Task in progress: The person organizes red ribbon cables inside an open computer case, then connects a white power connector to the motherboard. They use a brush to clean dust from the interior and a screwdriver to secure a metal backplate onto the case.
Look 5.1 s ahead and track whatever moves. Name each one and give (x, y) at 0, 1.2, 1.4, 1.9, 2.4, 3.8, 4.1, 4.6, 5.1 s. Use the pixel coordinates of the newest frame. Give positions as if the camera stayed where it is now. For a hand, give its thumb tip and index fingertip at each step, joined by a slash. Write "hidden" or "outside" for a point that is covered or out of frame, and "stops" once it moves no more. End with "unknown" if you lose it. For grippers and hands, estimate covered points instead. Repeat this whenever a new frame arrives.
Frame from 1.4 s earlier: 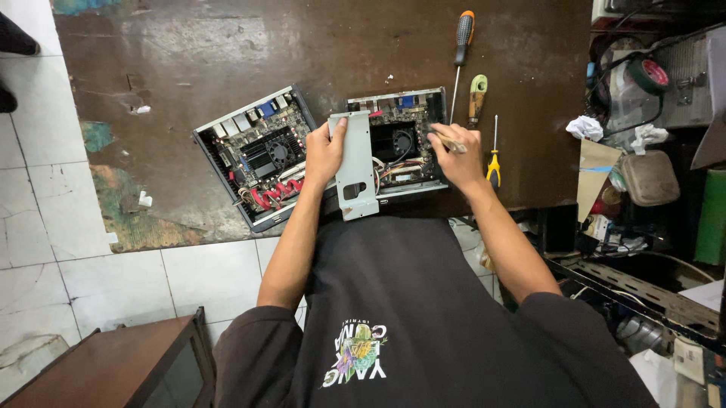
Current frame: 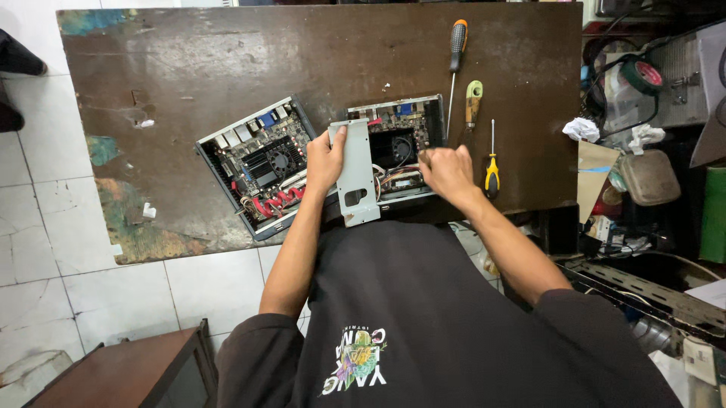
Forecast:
wooden-handled paintbrush: (434, 156) (446, 149) (450, 145) (437, 147) (482, 151) (453, 150) (470, 150) (496, 147) (484, 143)
grey metal backplate: (355, 172) (353, 172) (354, 171) (354, 172) (355, 172) (357, 172) (357, 171) (358, 170) (369, 165)
right hand: (419, 164)/(428, 167) (431, 145)/(430, 138) (433, 140)/(435, 137) (429, 153)/(436, 164) (463, 144)/(458, 147) (436, 142)/(439, 145) (455, 141)/(456, 141) (485, 133)/(477, 136) (465, 135)/(460, 139)

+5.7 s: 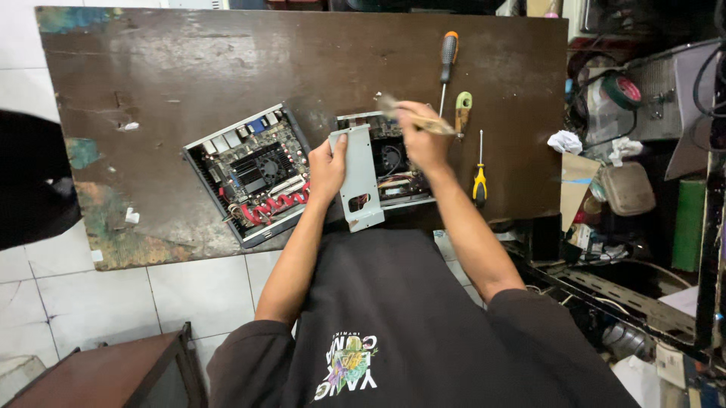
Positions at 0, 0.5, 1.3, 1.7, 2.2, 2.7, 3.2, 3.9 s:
wooden-handled paintbrush: (415, 117) (387, 128) (448, 112) (449, 166) (444, 151) stops
grey metal backplate: (358, 178) (355, 180) (356, 179) (374, 179) (395, 176) (424, 169) (438, 158) (419, 151)
left hand: (343, 137)/(342, 158) (344, 137)/(342, 159) (341, 138)/(341, 160) (360, 137)/(359, 158) (379, 133)/(383, 149) (399, 143)/(392, 131) (352, 158)/(342, 116) (352, 155)/(345, 125)
right hand: (398, 114)/(395, 109) (370, 123)/(367, 113) (436, 105)/(433, 102) (441, 166)/(436, 153) (459, 163)/(451, 145) (436, 169)/(436, 153) (447, 155)/(450, 140) (434, 150)/(438, 132)

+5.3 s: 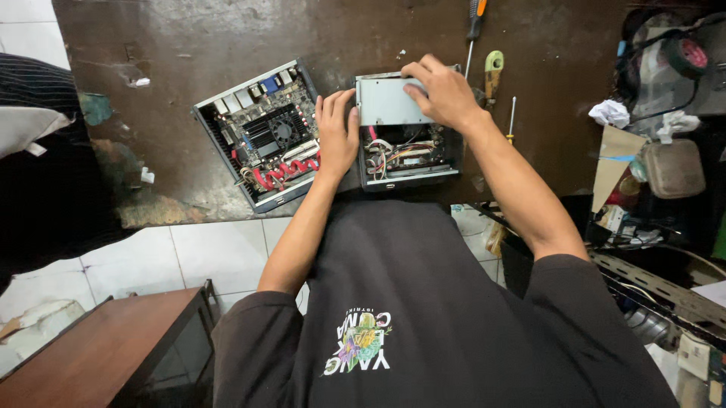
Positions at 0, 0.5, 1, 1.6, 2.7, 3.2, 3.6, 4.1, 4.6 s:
right hand: (407, 88)/(404, 76) (401, 81)/(407, 76) (395, 102)/(400, 90) (441, 112)/(457, 91) (444, 115)/(472, 86) (445, 107)/(454, 94) (451, 101)/(455, 93) (424, 44)/(421, 43) (402, 54)/(399, 56)

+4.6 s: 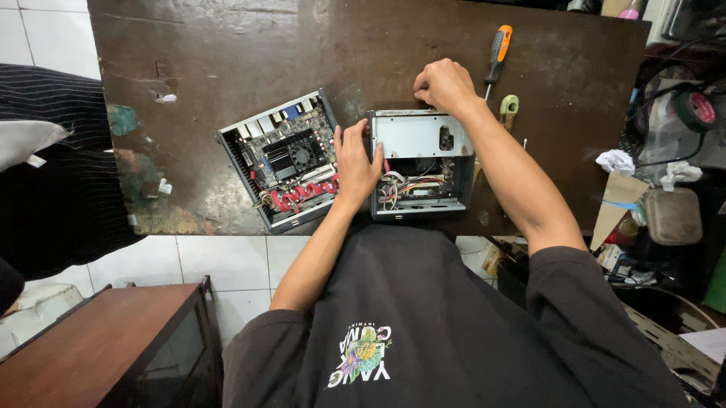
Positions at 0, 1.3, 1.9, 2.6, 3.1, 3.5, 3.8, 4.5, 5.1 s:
right hand: (421, 93)/(418, 94) (379, 140)/(381, 143) (379, 139)/(378, 135) (379, 142)/(374, 141) (377, 140)/(372, 136) (375, 140)/(371, 136) (377, 139)/(371, 136) (484, 118)/(486, 113) (498, 118)/(516, 105)

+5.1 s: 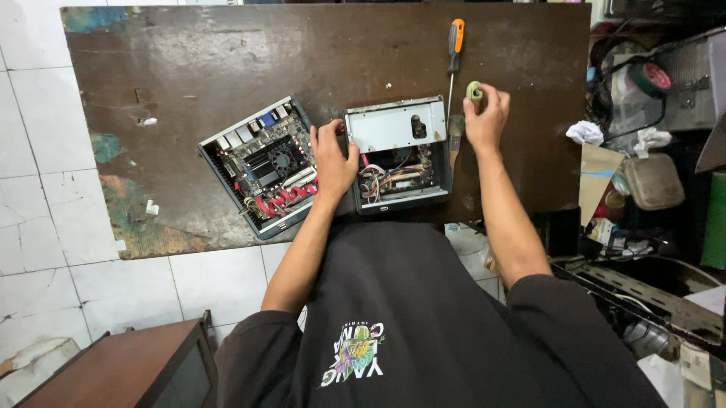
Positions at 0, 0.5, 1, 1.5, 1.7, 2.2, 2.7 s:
yellow and black screwdriver: (488, 162) (488, 162) (511, 158) (536, 154) (542, 122) (353, 137) (375, 137)
left hand: (353, 146)/(342, 120) (355, 144)/(342, 118) (454, 187)/(467, 167) (490, 199)/(507, 176) (470, 183)/(484, 147) (347, 143)/(332, 112) (341, 140)/(351, 126)
right hand: (465, 102)/(479, 87) (495, 116)/(514, 104) (491, 149)/(509, 137) (505, 159)/(525, 143) (517, 130)/(518, 122) (367, 142)/(354, 117) (369, 128)/(370, 120)

